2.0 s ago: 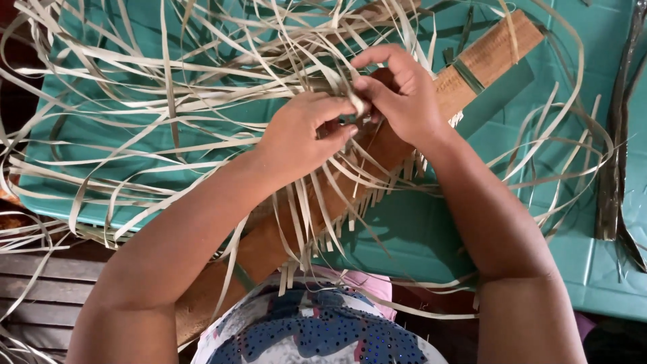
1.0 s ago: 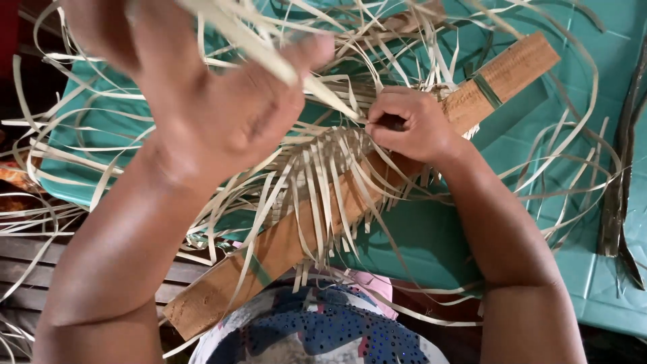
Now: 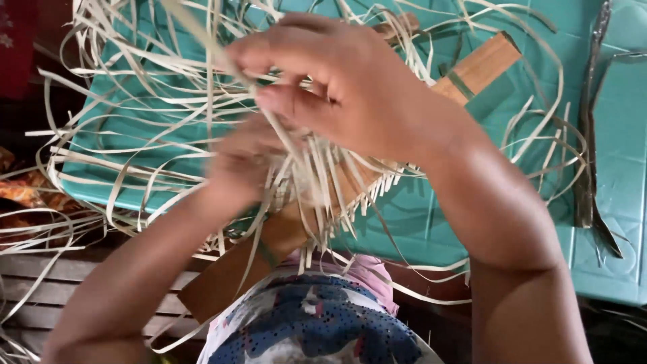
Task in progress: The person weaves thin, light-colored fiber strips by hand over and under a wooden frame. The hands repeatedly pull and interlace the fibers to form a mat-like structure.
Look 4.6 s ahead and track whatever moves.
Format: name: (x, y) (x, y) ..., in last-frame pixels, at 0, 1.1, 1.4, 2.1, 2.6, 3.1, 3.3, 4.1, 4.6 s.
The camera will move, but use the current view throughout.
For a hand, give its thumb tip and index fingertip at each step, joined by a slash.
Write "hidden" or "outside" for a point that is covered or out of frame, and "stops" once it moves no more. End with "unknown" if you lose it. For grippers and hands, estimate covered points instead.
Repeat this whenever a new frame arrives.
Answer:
left hand: (285, 144)/(300, 142) (330, 125)/(320, 117) (324, 118)/(313, 120) (327, 121)/(336, 120) (329, 120)/(337, 106) (334, 117)/(323, 129) (333, 116)/(324, 127) (328, 114)/(321, 129) (324, 115)/(324, 123)
right hand: (266, 88)/(236, 58) (364, 104)/(365, 95) (373, 108)/(365, 109) (350, 108)/(352, 105) (342, 113)/(355, 109) (363, 99)/(371, 84) (377, 111)/(380, 105) (421, 81)/(431, 93) (356, 115)/(352, 110)

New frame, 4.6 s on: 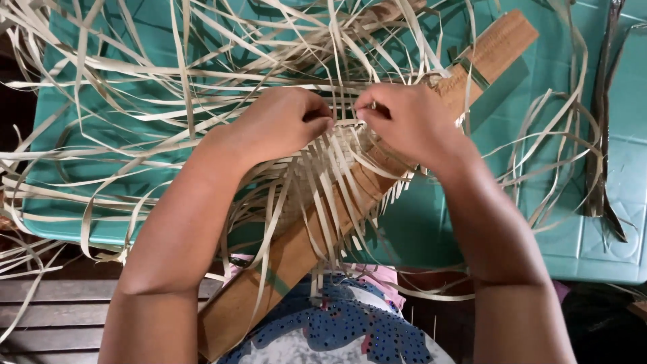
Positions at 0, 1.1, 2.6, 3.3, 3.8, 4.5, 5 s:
left hand: (329, 122)/(328, 129) (325, 124)/(332, 130) (329, 121)/(315, 138) (334, 125)/(318, 137) (336, 129)/(319, 136) (340, 129)/(320, 134) (333, 123)/(328, 131)
right hand: (364, 118)/(358, 112) (335, 117)/(338, 105) (373, 184)/(362, 155) (381, 119)/(392, 116) (381, 130)/(388, 129) (346, 149)/(355, 147) (347, 108)/(348, 99)

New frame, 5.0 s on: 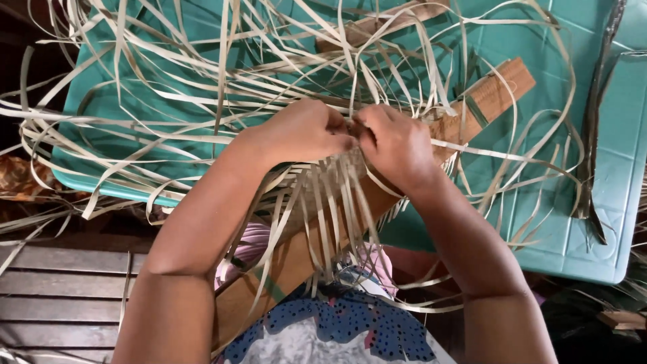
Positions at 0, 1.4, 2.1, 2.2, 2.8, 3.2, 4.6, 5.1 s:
bunch of pale fiber strips: (354, 106) (425, 176) (364, 118) (363, 117) (375, 110) (380, 128) (408, 94) (391, 104)
left hand: (345, 141)/(338, 147) (353, 139)/(330, 147) (366, 138)/(338, 147) (366, 141)/(339, 150) (357, 142)/(335, 148) (365, 143)/(335, 149) (370, 143)/(345, 138) (371, 142)/(344, 146)
right hand: (358, 126)/(360, 118) (389, 180)/(389, 169) (377, 132)/(384, 134) (373, 125)/(381, 125) (376, 139)/(394, 147) (368, 161)/(371, 154) (394, 96)/(415, 94) (380, 135)/(388, 133)

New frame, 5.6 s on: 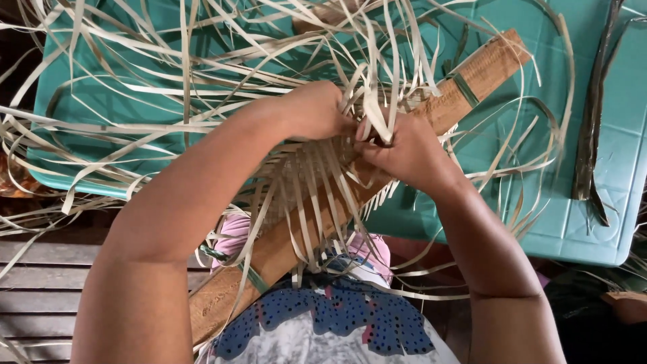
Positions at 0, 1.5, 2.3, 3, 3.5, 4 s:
bunch of pale fiber strips: (374, 106) (374, 98) (392, 109) (416, 123) (497, 70) hidden
left hand: (361, 131)/(332, 138) (361, 126)/(339, 135) (369, 105)/(365, 110) unknown
right hand: (357, 150)/(361, 140) (388, 118)/(403, 117) (380, 160)/(367, 140) (495, 246)/(393, 201) (522, 132)/(514, 123) (596, 169)/(547, 139)

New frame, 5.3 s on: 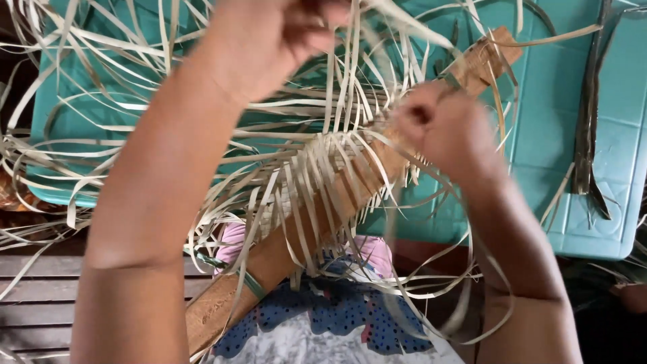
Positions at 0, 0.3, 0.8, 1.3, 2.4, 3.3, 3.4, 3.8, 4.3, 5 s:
pale fiber strip: hidden hidden hidden hidden hidden (350, 58) (354, 59) (356, 61) (366, 67) (432, 84)
left hand: outside (341, 63)/(373, 54) unknown
right hand: (403, 111)/(405, 119) (484, 101)/(471, 113) (369, 119)/(364, 120) (356, 110)/(356, 107) (362, 98)/(355, 99) (348, 86)/(338, 67) (353, 95)/(335, 70) (349, 100)/(338, 89) (359, 119)/(346, 116) (363, 130)/(355, 127)

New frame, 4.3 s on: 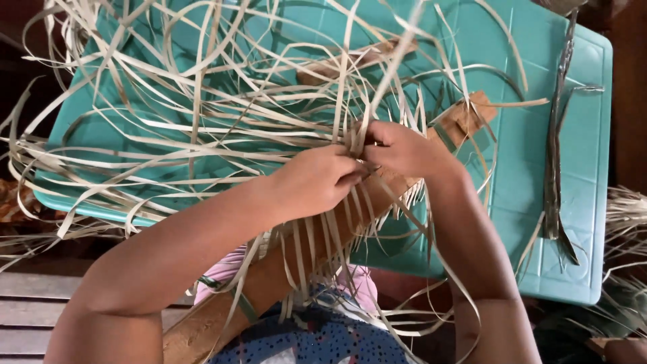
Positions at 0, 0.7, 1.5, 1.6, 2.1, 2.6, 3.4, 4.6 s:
pale fiber strip: (372, 109) (427, 128) (434, 145) (415, 195) (397, 197) (376, 187) hidden (337, 161)
left hand: (361, 177)/(363, 171) (393, 147)/(411, 114) (424, 197)/(425, 202) (406, 226)/(394, 239) (325, 249)/(325, 247) (334, 298)/(337, 293) (408, 344)/(412, 338) (299, 168)/(297, 162)
right hand: (363, 152)/(350, 149) (365, 162)/(358, 159) (369, 162)/(368, 180) (369, 168)/(365, 174) (433, 142)/(417, 152) (396, 156)/(393, 155) (299, 208)/(295, 203) (365, 177)/(367, 164)

